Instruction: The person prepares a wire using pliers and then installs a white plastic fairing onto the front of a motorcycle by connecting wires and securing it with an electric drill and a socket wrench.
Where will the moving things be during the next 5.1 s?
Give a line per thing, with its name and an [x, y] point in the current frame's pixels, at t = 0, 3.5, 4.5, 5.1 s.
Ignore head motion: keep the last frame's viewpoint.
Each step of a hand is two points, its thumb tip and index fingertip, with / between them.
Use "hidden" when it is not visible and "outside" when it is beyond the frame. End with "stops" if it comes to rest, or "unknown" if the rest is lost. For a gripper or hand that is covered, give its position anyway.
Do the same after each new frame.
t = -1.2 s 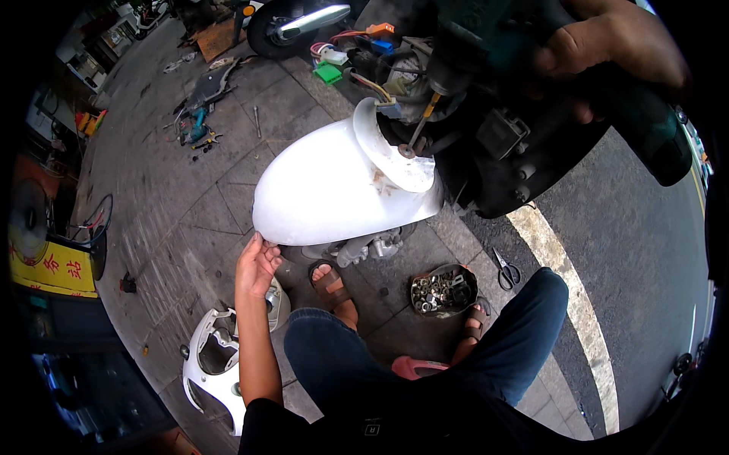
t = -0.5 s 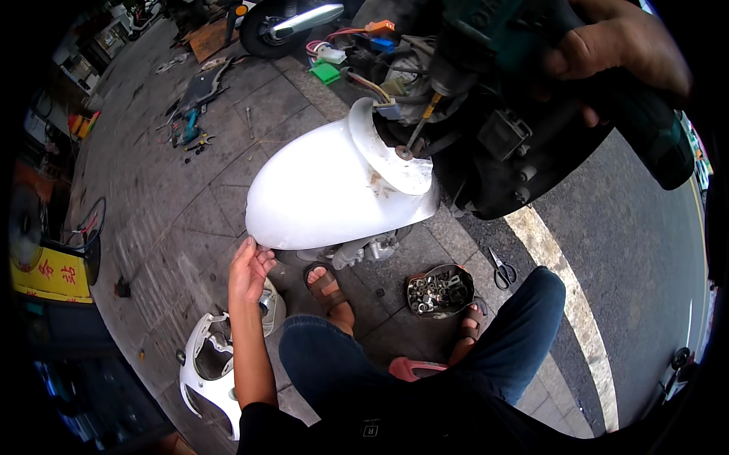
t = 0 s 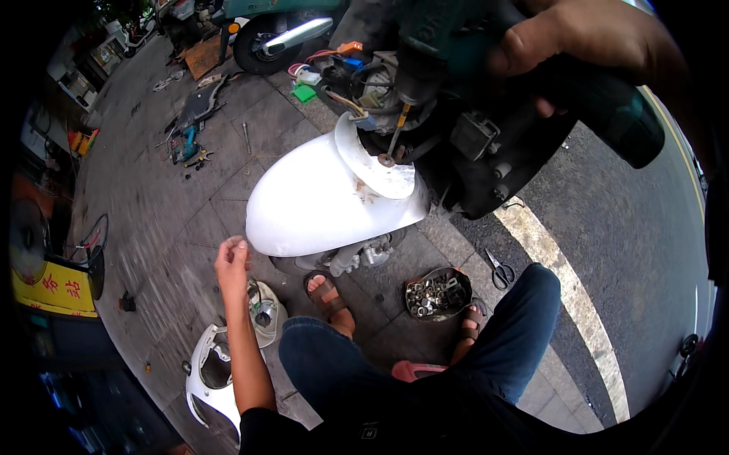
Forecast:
green cordless drill: [490, 51] [542, 76] [533, 71] [492, 47]
right hand: [494, 69]/[495, 68] [507, 66]/[508, 40] [498, 59]/[494, 37] [490, 70]/[481, 51]

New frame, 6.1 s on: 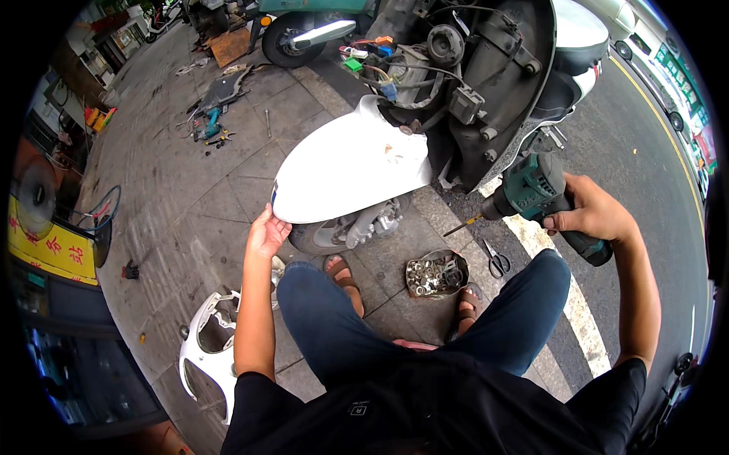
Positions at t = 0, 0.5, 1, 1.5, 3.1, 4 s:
green cordless drill: [541, 199] [551, 239] hidden hidden hidden hidden
left hand: [267, 204]/[278, 204] [263, 208]/[274, 205] [268, 208]/[280, 206] [267, 206]/[276, 204] [234, 225]/[238, 229] [397, 355]/[393, 354]
right hand: [546, 222]/[537, 188] [551, 248]/[550, 243] [472, 294]/[476, 292] [467, 290]/[467, 293] [449, 290]/[452, 293] [482, 257]/[485, 252]

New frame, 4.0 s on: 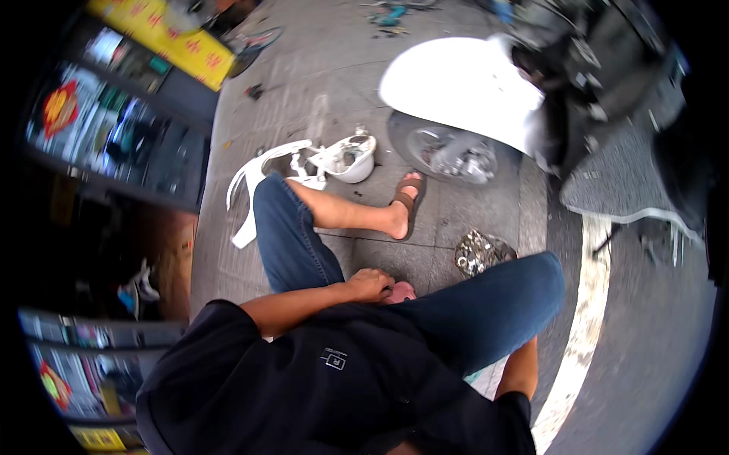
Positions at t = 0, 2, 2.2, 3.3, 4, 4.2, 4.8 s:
metal socket wrench: [441, 39] [441, 39] [441, 39] hidden [380, 88] [467, 178] [582, 83]
white front fender with wheel: [461, 89] [461, 89] [461, 89] [461, 89] [461, 89] [461, 89] [478, 114]
left hand: [390, 294]/[388, 291] [438, 71]/[434, 63] [448, 68]/[444, 59] [399, 34]/[406, 39] [412, 191]/[425, 188] [434, 270]/[449, 259] [392, 138]/[386, 119]

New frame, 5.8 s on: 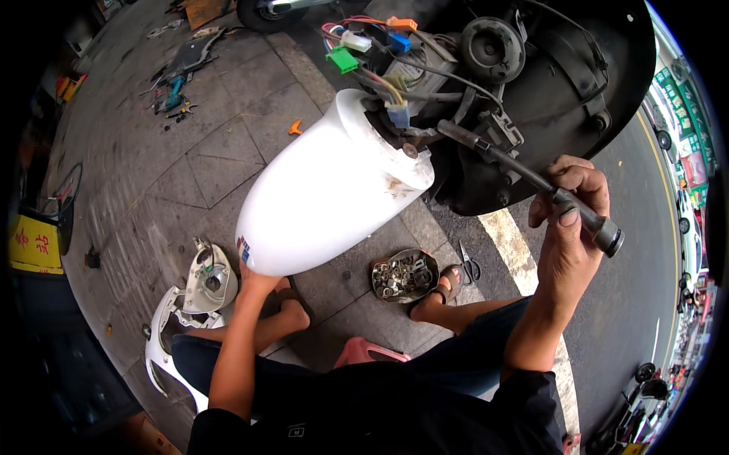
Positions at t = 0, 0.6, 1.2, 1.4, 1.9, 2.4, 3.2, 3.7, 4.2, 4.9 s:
metal socket wrench: [530, 179] [480, 259] [469, 184] [453, 182] [460, 183] [477, 186] [472, 187] [459, 188] [474, 185] [455, 189]
white front fender with wheel: [330, 191] [355, 203] [366, 207] stops
left hand: [290, 253]/[278, 228] [311, 281]/[290, 260] [313, 276]/[300, 258] [317, 277]/[302, 260] [311, 275]/[301, 261] [320, 279]/[301, 261] [311, 277]/[300, 262] stops
right hand: [566, 211]/[560, 182] [479, 224]/[467, 209] [481, 214]/[486, 168] [476, 213]/[475, 173] [479, 215]/[479, 181] [482, 212]/[485, 179] [461, 212]/[467, 180] stops

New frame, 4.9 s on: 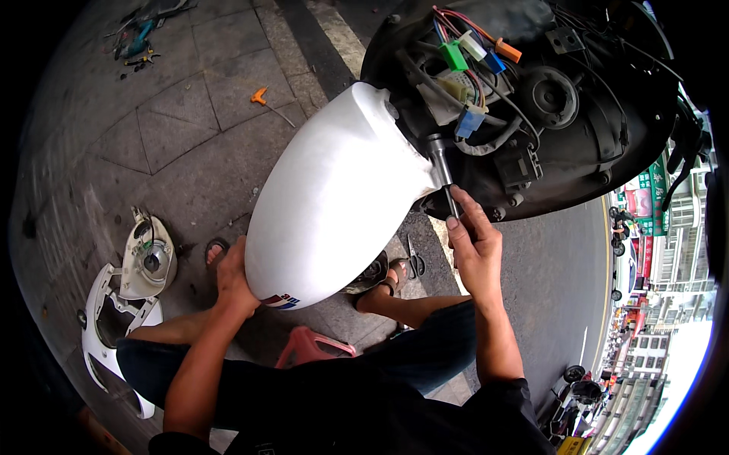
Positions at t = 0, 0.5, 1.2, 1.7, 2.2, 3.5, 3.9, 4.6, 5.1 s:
metal socket wrench: [449, 196] [456, 192] [449, 204] [440, 201] [436, 196] [303, 285] [285, 248] stops
white front fender with wheel: [336, 196] [328, 196] [326, 196] [318, 194] [313, 190] [285, 177] [262, 171] [255, 159] [280, 172]
left hand: [273, 269]/[257, 247] [271, 269]/[260, 249] [266, 272]/[259, 251] [263, 259]/[251, 242] [255, 259]/[247, 244] [243, 257]/[229, 231] [258, 259]/[232, 230] [230, 256]/[216, 237] [206, 266]/[218, 266]
right hand: [453, 221]/[459, 191] [457, 220]/[466, 190] [460, 232]/[462, 204] [452, 229]/[455, 199] [443, 232]/[453, 202] [323, 306]/[317, 297] [308, 347]/[301, 339] [335, 339]/[328, 331] [326, 332]/[321, 326]

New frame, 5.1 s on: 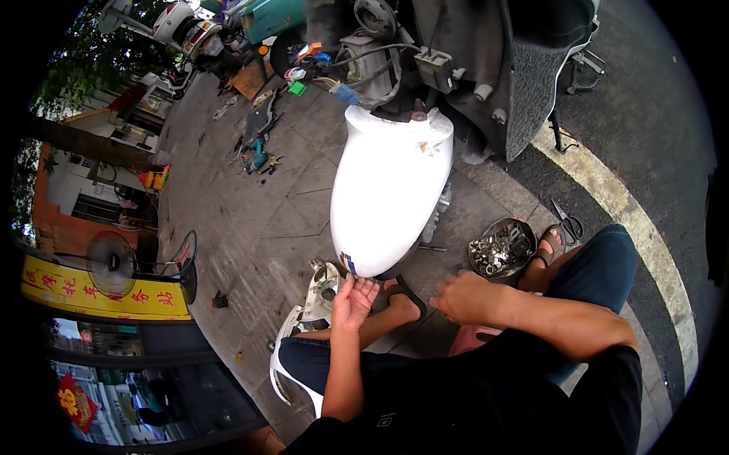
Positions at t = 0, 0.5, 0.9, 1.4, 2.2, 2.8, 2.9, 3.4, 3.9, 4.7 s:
white plastic fairing: [285, 353] [285, 353] [285, 353] [285, 353] [285, 353] [295, 373] [293, 365] [296, 372] [309, 366] [319, 363]
left hand: [346, 274]/[356, 272] [347, 275]/[352, 271] [346, 275]/[352, 271] [348, 274]/[353, 274] [401, 284]/[419, 276] [266, 336]/[266, 342] [280, 353]/[282, 354] [326, 387]/[328, 384] [331, 386]/[329, 389] [285, 377]/[291, 376]
right hand: [443, 308]/[443, 305] [444, 305]/[446, 303] [448, 304]/[448, 302] [450, 302]/[445, 299] [398, 329]/[369, 311] [567, 194]/[571, 191] [542, 231]/[545, 229] [514, 233]/[512, 226] [527, 261]/[529, 257] [532, 286]/[538, 280]

